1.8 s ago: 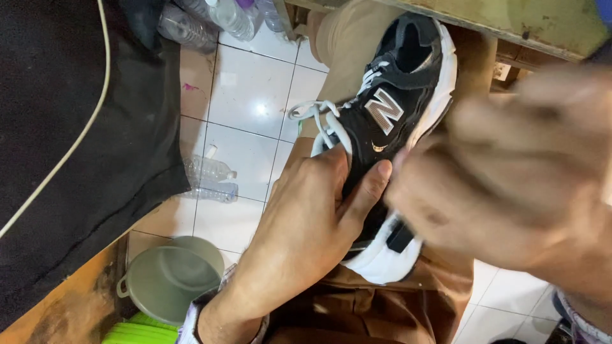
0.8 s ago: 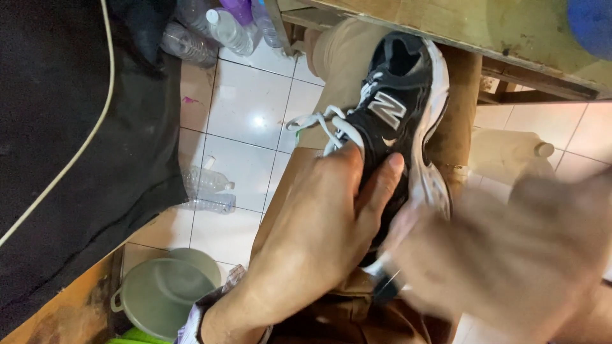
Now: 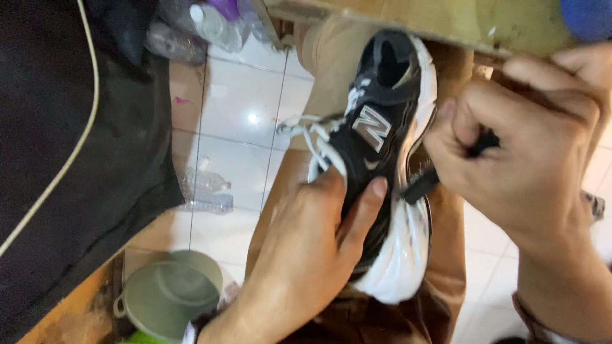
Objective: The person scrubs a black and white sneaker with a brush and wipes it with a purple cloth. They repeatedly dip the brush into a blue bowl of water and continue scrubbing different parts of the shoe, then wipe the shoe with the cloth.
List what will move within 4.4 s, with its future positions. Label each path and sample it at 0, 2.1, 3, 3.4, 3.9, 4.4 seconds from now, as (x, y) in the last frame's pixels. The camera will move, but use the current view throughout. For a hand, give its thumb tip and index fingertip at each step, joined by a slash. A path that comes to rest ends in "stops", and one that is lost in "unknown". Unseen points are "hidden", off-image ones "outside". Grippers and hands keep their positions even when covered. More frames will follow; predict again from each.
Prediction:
black and white sneaker: (381, 161) (365, 145) (377, 144) stops
black scrubbing brush: (473, 151) (416, 173) (458, 170) (454, 175) (460, 138) (437, 151)
left hand: (379, 188)/(338, 217) (331, 201)/(302, 218) (350, 207)/(329, 219) (366, 189)/(358, 187) (363, 192)/(364, 162) (363, 193)/(366, 162)
right hand: (447, 137)/(469, 184) (386, 170)/(393, 198) (440, 159)/(441, 191) (430, 153)/(433, 188) (425, 124)/(420, 145) (411, 135)/(412, 165)

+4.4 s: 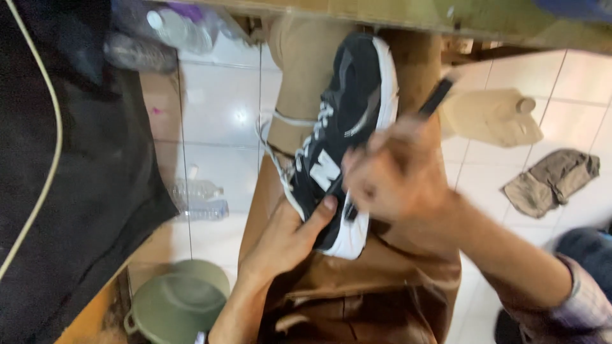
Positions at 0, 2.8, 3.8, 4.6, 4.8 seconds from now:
black and white sneaker: (342, 146) (347, 224) (344, 225) (366, 246) (370, 262)
black scrubbing brush: (402, 146) (443, 133) (427, 163) (554, 144) (521, 164)
left hand: (331, 199)/(334, 163) (396, 132)/(397, 143) (392, 130)/(399, 141) (411, 155)/(440, 159) (419, 168)/(443, 173)
right hand: (374, 132)/(379, 163) (416, 148)/(416, 172) (395, 166)/(395, 188) (484, 143)/(509, 194) (462, 175)/(468, 226)

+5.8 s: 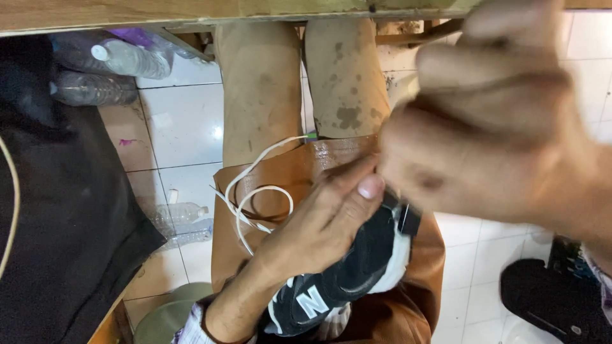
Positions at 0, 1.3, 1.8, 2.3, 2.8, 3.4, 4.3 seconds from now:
black and white sneaker: (344, 269) (335, 252) (341, 270) (331, 258) (321, 243) (321, 245) (292, 264)
black scrubbing brush: (445, 153) (469, 172) (453, 126) (427, 170) (400, 206) (433, 109) outside
left hand: (376, 185)/(407, 160) (359, 158)/(401, 174) (378, 179)/(398, 190) (361, 159)/(395, 174) (343, 130)/(379, 148) (331, 134)/(368, 148) (276, 154)/(334, 142)
right hand: (428, 133)/(438, 177) (416, 193)/(438, 245) (404, 143)/(430, 192) (378, 184)/(387, 221) (351, 224)/(373, 240) (379, 159)/(378, 195) outside

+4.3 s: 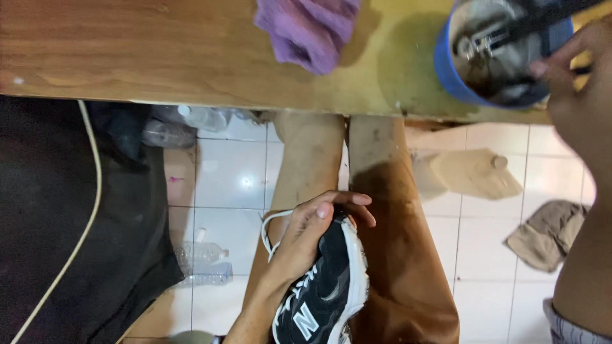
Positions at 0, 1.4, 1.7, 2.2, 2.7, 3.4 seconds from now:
black and white sneaker: (327, 291) (296, 289) (287, 278) (272, 253) (270, 239) (245, 207)
purple cloth: (308, 27) (314, 195) (344, 266) (334, 240) (338, 260) (309, 244)
left hand: (328, 205)/(366, 204) (281, 196)/(315, 198) (263, 191)/(311, 194) (219, 168)/(272, 162) (216, 167)/(269, 163) (164, 144)/(218, 128)
right hand: (530, 68)/(542, 70) (337, 273)/(338, 286) outside/(361, 341) (340, 261)/(356, 241) (356, 327)/(321, 296) (313, 268)/(288, 252)

